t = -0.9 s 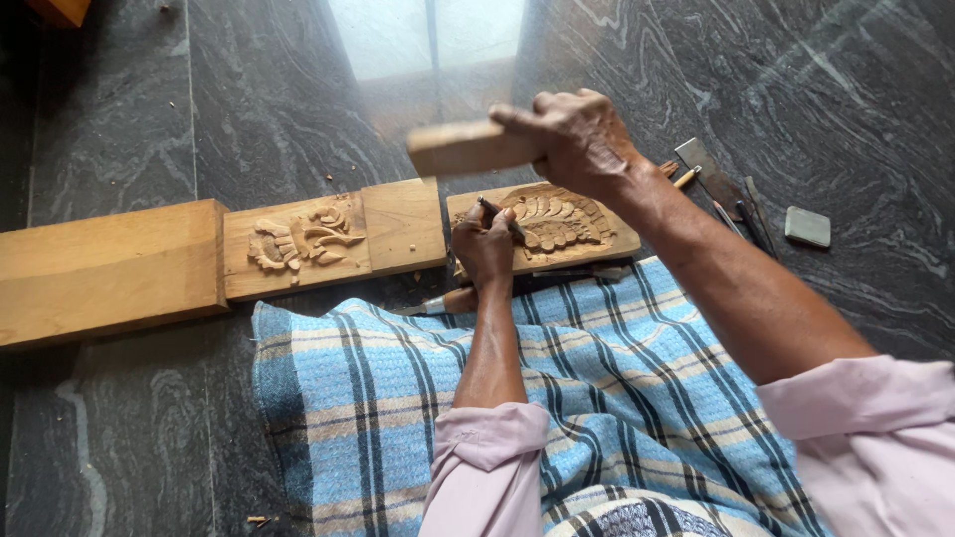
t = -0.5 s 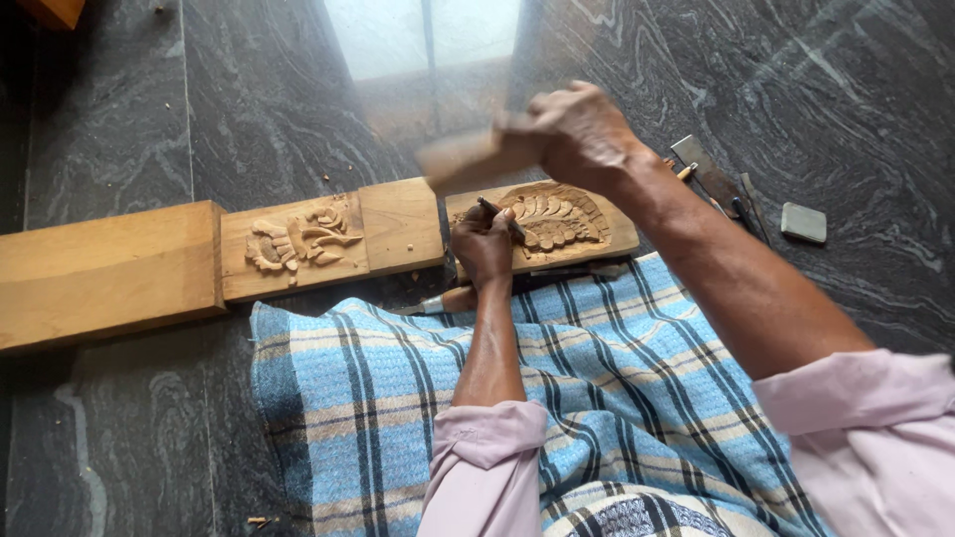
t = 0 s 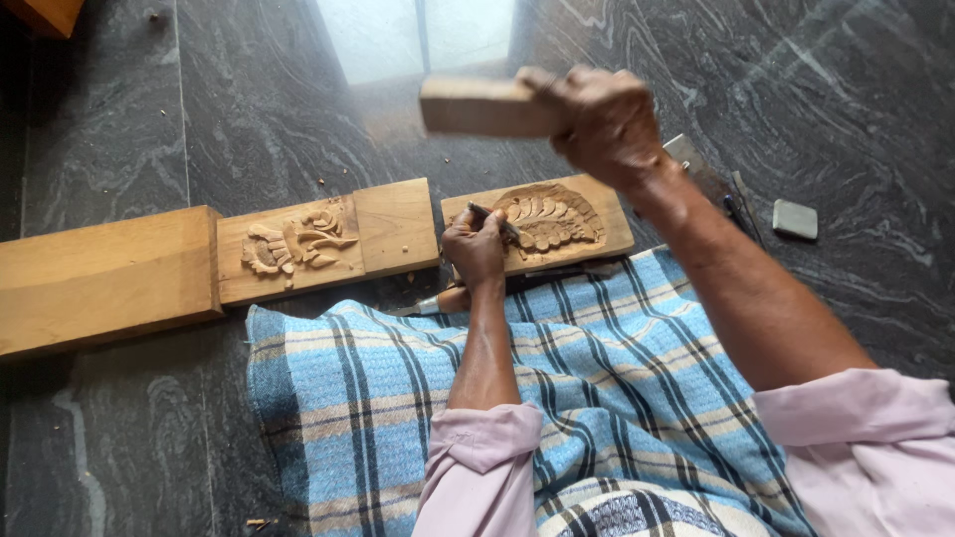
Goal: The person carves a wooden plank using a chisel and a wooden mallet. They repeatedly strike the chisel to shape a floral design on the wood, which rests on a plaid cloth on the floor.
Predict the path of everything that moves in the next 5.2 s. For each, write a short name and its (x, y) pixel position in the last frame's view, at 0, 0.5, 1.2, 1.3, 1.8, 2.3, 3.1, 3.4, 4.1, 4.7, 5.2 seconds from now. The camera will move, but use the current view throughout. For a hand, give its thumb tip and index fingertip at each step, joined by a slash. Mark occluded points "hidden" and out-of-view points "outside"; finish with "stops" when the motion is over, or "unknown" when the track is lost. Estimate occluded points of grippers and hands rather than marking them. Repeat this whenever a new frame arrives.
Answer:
wooden block mallet: (497, 109) (511, 112) (499, 135) (498, 168) (503, 125) (512, 154) (568, 81) (604, 55) (527, 132) (534, 180) (540, 156)
small dark metal chisel: (488, 216) (496, 212) (500, 212) (499, 214) (499, 212) (505, 209) (494, 212) (503, 218) (516, 215) (513, 226) (522, 225)
left hand: (497, 209)/(498, 208) (505, 209)/(508, 210) (509, 210)/(511, 211) (512, 211)/(515, 211) (511, 207)/(514, 209) (517, 209)/(517, 211) (506, 209)/(507, 209) (516, 215)/(517, 215) (530, 217)/(533, 220) (531, 223)/(528, 223) (538, 228)/(538, 228)
right hand: (545, 113)/(519, 72) (559, 136)/(536, 81) (538, 140)/(516, 117) (538, 142)/(512, 124) (552, 136)/(528, 92) (552, 152)/(523, 125) (596, 135)/(613, 86) (608, 126)/(646, 73) (571, 146)/(561, 120) (569, 148)/(555, 134) (594, 153)/(605, 146)

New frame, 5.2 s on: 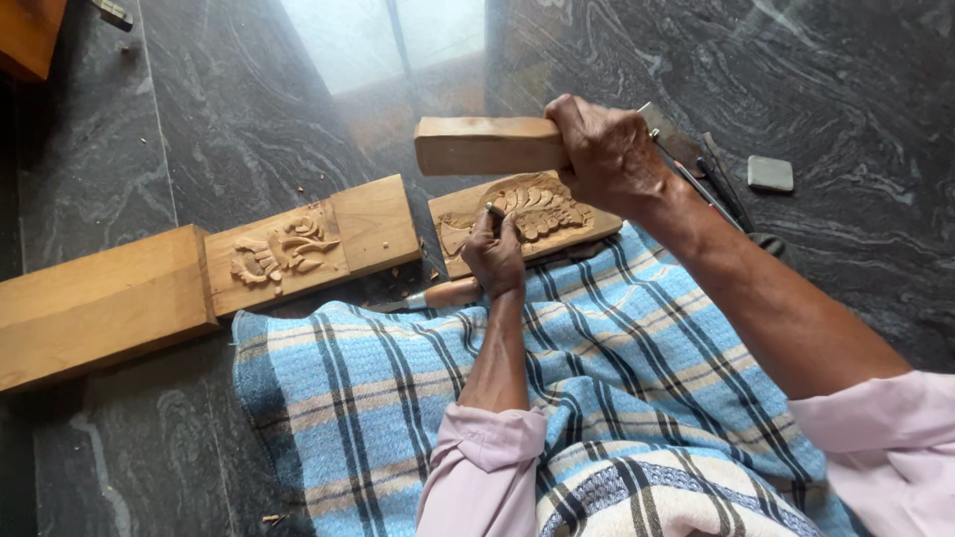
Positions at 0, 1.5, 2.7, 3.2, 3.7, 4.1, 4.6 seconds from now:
wooden block mallet: (495, 145) (575, 168) (600, 164) (556, 194) (561, 192) (563, 193) (605, 156)
small dark metal chisel: (494, 215) (490, 213) (506, 206) (515, 219) (516, 220) (521, 219) (491, 206)
left hand: (510, 216)/(510, 217) (505, 203)/(507, 207) (520, 202)/(522, 212) (524, 207)/(525, 194) (523, 210)/(524, 197) (527, 210)/(525, 202) (507, 204)/(505, 202)
right hand: (548, 135)/(558, 127) (602, 205)/(628, 179) (602, 218)/(632, 186) (595, 208)/(597, 162) (600, 212)/(601, 159) (598, 219)/(602, 163) (605, 215)/(645, 144)

